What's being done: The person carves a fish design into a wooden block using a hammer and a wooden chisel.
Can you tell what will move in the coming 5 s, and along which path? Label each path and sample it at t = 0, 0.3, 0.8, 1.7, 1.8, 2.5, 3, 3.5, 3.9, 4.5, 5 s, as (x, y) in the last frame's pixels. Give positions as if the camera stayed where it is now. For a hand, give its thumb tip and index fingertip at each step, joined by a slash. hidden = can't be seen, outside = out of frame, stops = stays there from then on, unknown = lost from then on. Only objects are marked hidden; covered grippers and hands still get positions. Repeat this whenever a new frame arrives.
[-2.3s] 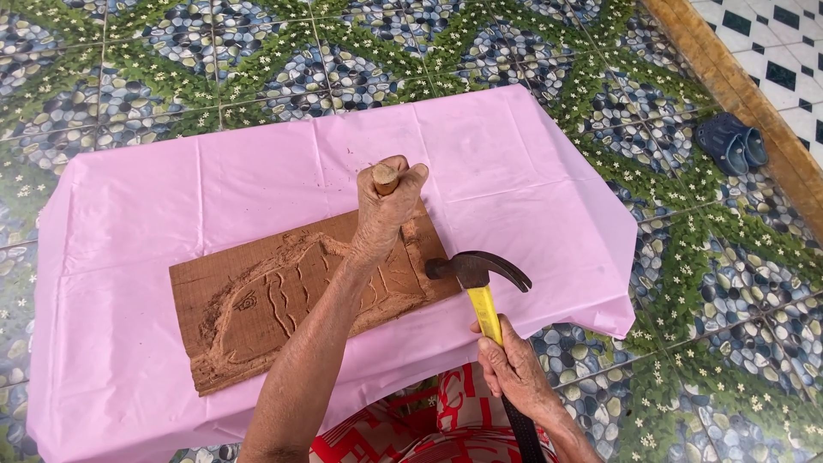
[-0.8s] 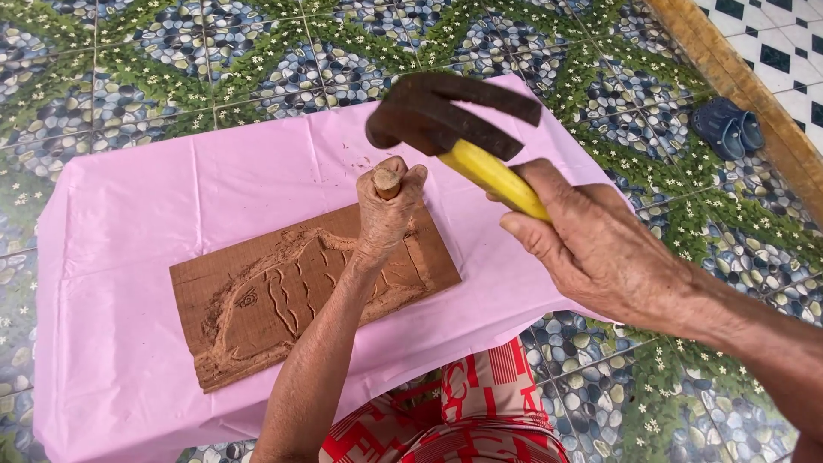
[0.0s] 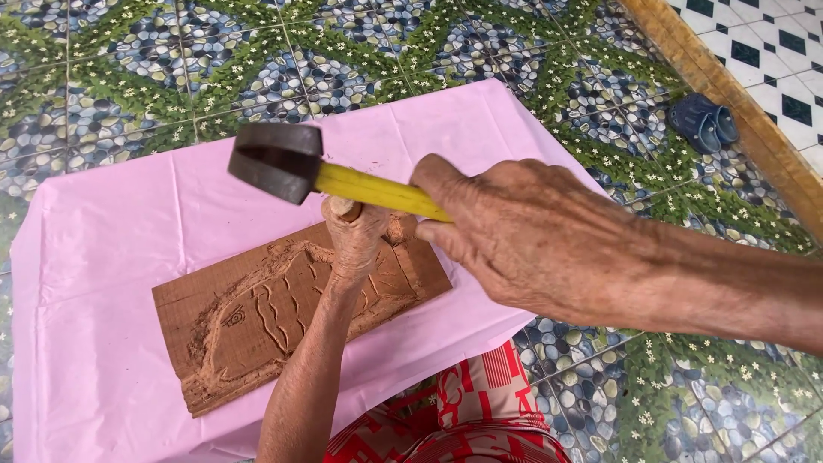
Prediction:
claw hammer with yellow and black handle: (386, 194) (373, 209) (372, 232) (400, 234) (374, 234) (391, 216) (340, 249) (389, 232) (388, 220) (348, 241) (532, 291)
wooden-handled chisel: (347, 213) (333, 230) (324, 247) hidden hidden hidden hidden hidden hidden (296, 261) (329, 259)
left hand: (389, 195)/(374, 192) (360, 208)/(355, 206) (361, 225)/(343, 228) (359, 236)/(349, 224) (356, 251)/(347, 239) (349, 268)/(341, 256) (346, 266)/(338, 254) (338, 261)/(330, 250) (329, 238)/(321, 224) (333, 234)/(323, 219) (341, 239)/(344, 242)
right hand: (434, 236)/(439, 209) (419, 250)/(424, 217) (413, 251)/(393, 229) (350, 280)/(338, 246) (338, 276)/(298, 244) (306, 269)/(308, 241) (300, 285)/(285, 262) (353, 294)/(340, 258) (330, 287)/(332, 266) (338, 261)/(365, 254) (522, 277)/(518, 298)

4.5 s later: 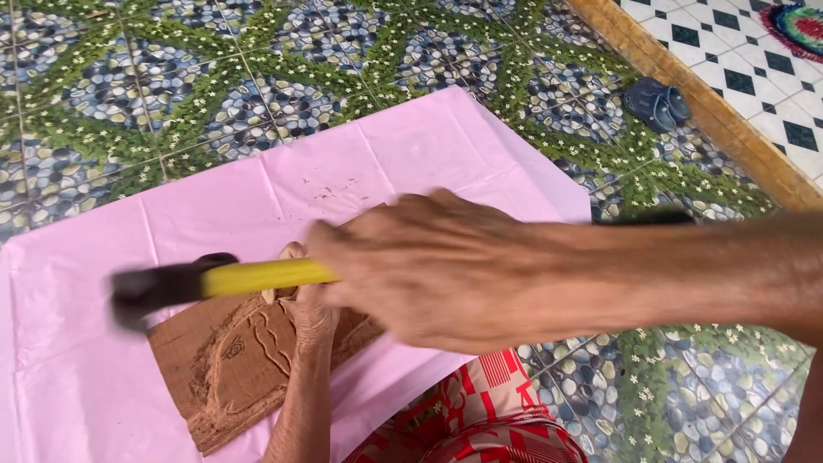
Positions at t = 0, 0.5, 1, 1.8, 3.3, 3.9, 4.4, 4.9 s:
claw hammer with yellow and black handle: (337, 268) (517, 292) (502, 306) (495, 308) (495, 311) (494, 308) (494, 306) (515, 287)
wooden-handled chisel: (283, 295) (317, 288) (326, 293) (354, 264) (454, 241) (452, 236) (448, 234) (429, 229)
left hand: (317, 262)/(305, 249) (327, 266)/(330, 269) (323, 286)/(325, 282) (390, 253)/(379, 250) (493, 239)/(479, 230) (494, 223)/(470, 228) (489, 226)/(462, 225) (462, 205)/(443, 216)
right hand: (330, 288)/(355, 279) (506, 280)/(506, 301) (493, 295)/(483, 305) (485, 298)/(477, 306) (481, 299)/(473, 304) (481, 297)/(476, 307) (483, 300)/(478, 307) (506, 291)/(495, 288)

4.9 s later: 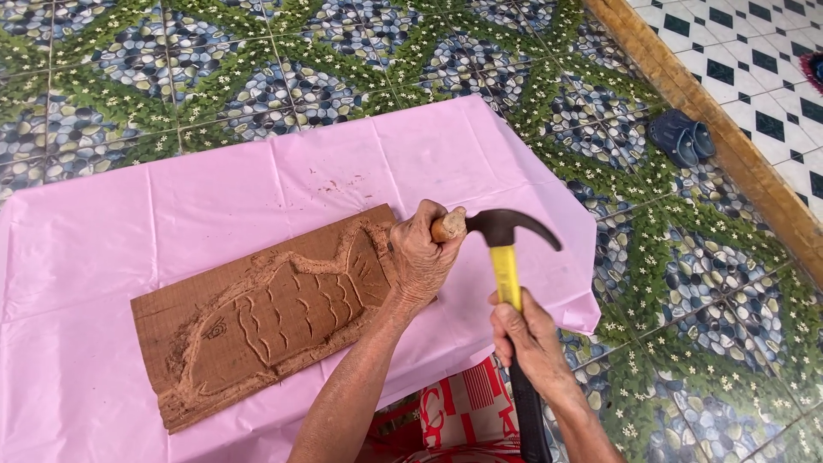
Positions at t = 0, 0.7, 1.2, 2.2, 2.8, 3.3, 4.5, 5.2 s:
claw hammer with yellow and black handle: (511, 304) (587, 323) (577, 333) (544, 325) (538, 335) (549, 334) (546, 340) (583, 348)
wooden-handled chisel: (428, 234) (431, 238) (440, 240) (440, 245) (442, 250) (446, 257) (445, 253) (448, 248)
left hand: (466, 214)/(444, 222) (466, 215)/(448, 231) (475, 215)/(455, 232) (479, 223)/(455, 243) (478, 225)/(457, 248) (480, 232)/(461, 257) (488, 230)/(466, 251) (479, 222)/(460, 247)
right hand: (501, 307)/(490, 301) (554, 340)/(550, 319) (546, 343)/(546, 326) (523, 343)/(521, 329) (516, 349)/(515, 334) (527, 351)/(524, 339) (524, 356)/(522, 343) (545, 363)/(540, 353)

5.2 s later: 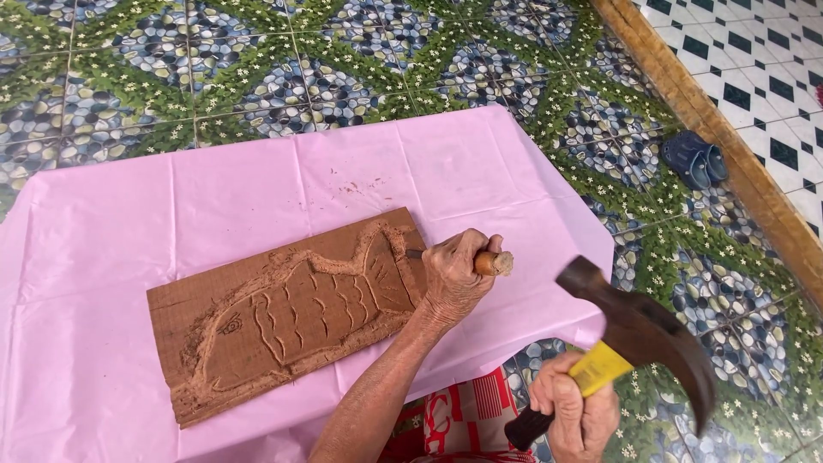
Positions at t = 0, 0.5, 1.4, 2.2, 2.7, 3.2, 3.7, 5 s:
claw hammer with yellow and black handle: (598, 368) (609, 375) (592, 379) (601, 385) (560, 367) (572, 367) (599, 374) (636, 399)
right hand: (559, 380)/(554, 370) (569, 381)/(561, 372) (558, 386)/(553, 373) (563, 387)/(559, 377) (532, 384)/(530, 379) (542, 383)/(538, 375) (562, 381)/(556, 375) (586, 393)/(585, 383)

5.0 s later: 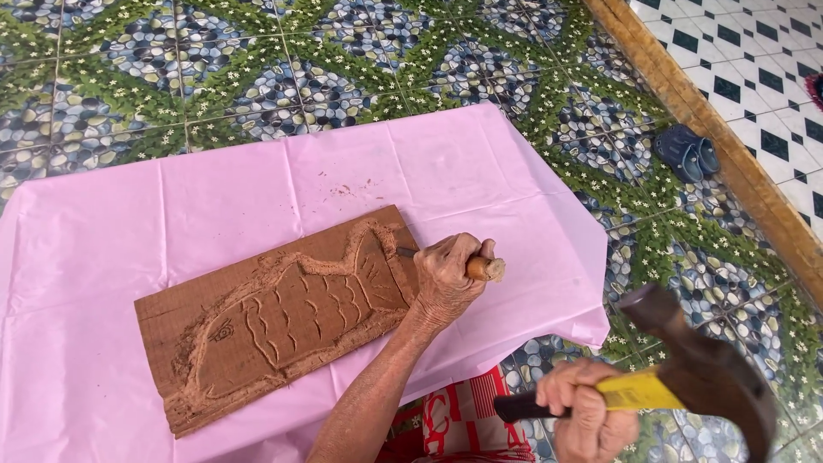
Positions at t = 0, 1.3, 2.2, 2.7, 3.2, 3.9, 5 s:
claw hammer with yellow and black handle: (629, 391) (581, 362) (566, 357) (566, 357) (621, 378) (560, 346) (601, 387)
wooden-handled chisel: (458, 264) (405, 206) (407, 220) (409, 227) (430, 244) (454, 260) (452, 264)
left hand: (490, 239)/(471, 261) (442, 203)/(425, 210) (443, 226)/(413, 239) (451, 230)/(426, 243) (470, 227)/(447, 254) (487, 239)/(470, 262) (482, 246)/(468, 267)
right hand: (579, 387)/(578, 377) (556, 378)/(550, 364) (544, 372)/(537, 361) (543, 372)/(537, 362) (569, 369)/(569, 359) (531, 363)/(527, 350) (549, 384)/(553, 378)

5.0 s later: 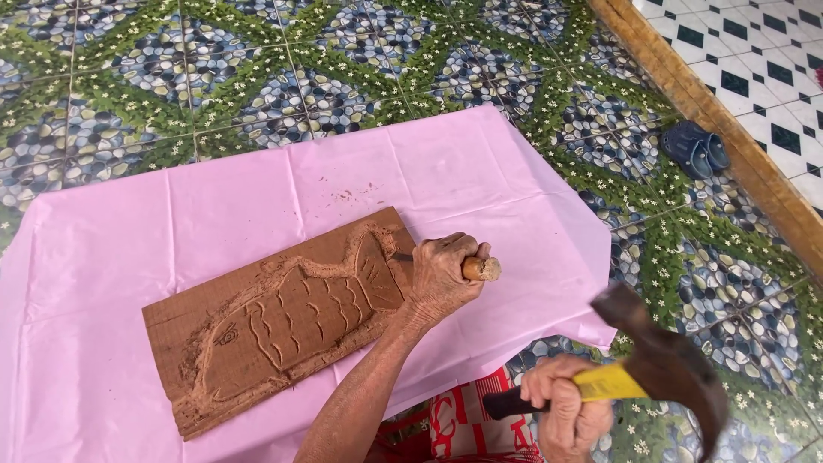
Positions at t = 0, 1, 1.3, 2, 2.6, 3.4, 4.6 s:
claw hammer with yellow and black handle: (603, 383) (540, 359) (577, 368) (540, 359) (571, 373) (547, 368) (571, 385)
right hand: (552, 382)/(555, 375) (517, 374)/(512, 366) (545, 372)/(537, 369) (517, 375)/(513, 362) (541, 379)/(531, 371) (523, 377)/(522, 364) (539, 391)/(535, 389)

